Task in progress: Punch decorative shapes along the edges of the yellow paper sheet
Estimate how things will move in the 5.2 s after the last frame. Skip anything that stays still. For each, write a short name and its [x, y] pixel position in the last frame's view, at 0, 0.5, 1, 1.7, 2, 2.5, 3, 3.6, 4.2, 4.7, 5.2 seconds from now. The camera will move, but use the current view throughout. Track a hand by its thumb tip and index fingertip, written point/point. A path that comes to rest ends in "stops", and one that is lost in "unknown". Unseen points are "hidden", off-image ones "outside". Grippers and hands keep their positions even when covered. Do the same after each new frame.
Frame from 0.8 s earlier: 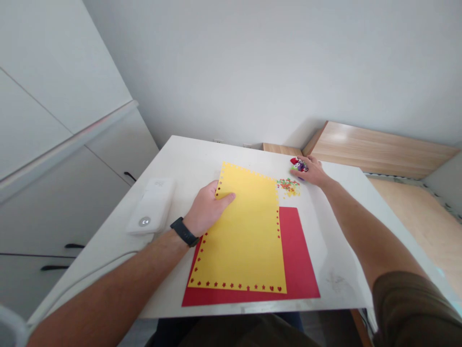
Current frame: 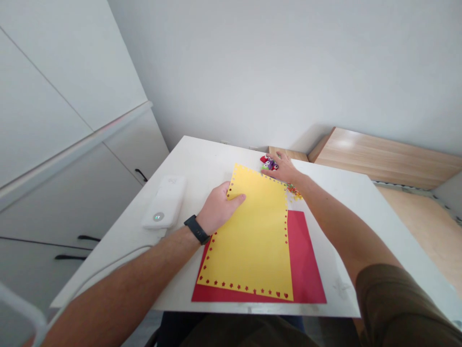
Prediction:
yellow paper sheet with punched edges: [253, 231] [255, 242] [255, 249] [258, 258] [257, 259] [258, 260] [258, 257] [257, 223] [252, 210] stops
bunch of colorful craft punches: [269, 163] [239, 167] [218, 170] [223, 170] [223, 170] [223, 170] [223, 170] [223, 170] [223, 170] hidden hidden
small green craft punch: hidden hidden hidden [240, 178] [242, 178] [244, 180] [244, 178] [302, 201] [298, 209] stops
left hand: [249, 197]/[245, 190] [248, 205]/[247, 200] [246, 205]/[247, 199] [249, 215]/[254, 208] [250, 217]/[253, 209] [249, 216]/[252, 210] [249, 215]/[253, 210] [247, 196]/[246, 187] [240, 188]/[238, 179] stops
right hand: [262, 172]/[266, 155] [235, 178]/[236, 156] [215, 184]/[216, 158] [244, 178]/[246, 170] [241, 181]/[242, 176] [248, 185]/[247, 180] [247, 181]/[248, 177] [297, 208]/[298, 194] [296, 217]/[294, 204] stops

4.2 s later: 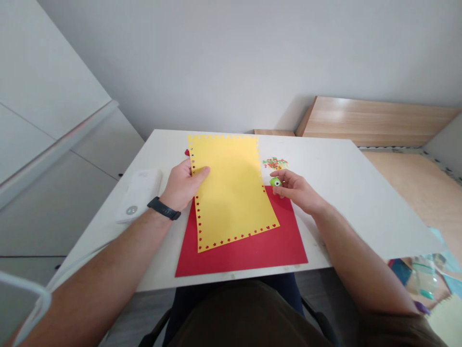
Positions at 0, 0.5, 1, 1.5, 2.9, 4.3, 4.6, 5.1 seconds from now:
right hand: [273, 190]/[271, 178] [273, 186]/[273, 179] [272, 187]/[270, 181] [275, 185]/[273, 180] [273, 190]/[273, 183] [272, 192]/[273, 188] stops

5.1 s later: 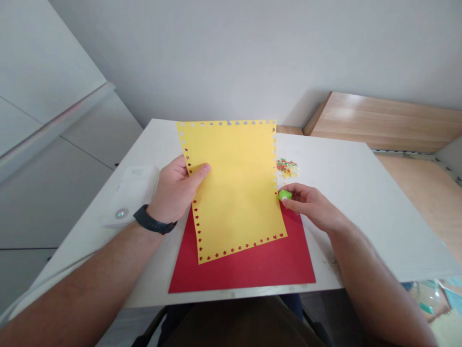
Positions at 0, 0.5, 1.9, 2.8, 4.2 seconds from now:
small green craft punch: [285, 195] [284, 197] [279, 203] stops
right hand: [282, 201]/[280, 195] [281, 202]/[278, 197] [275, 211]/[271, 204] stops

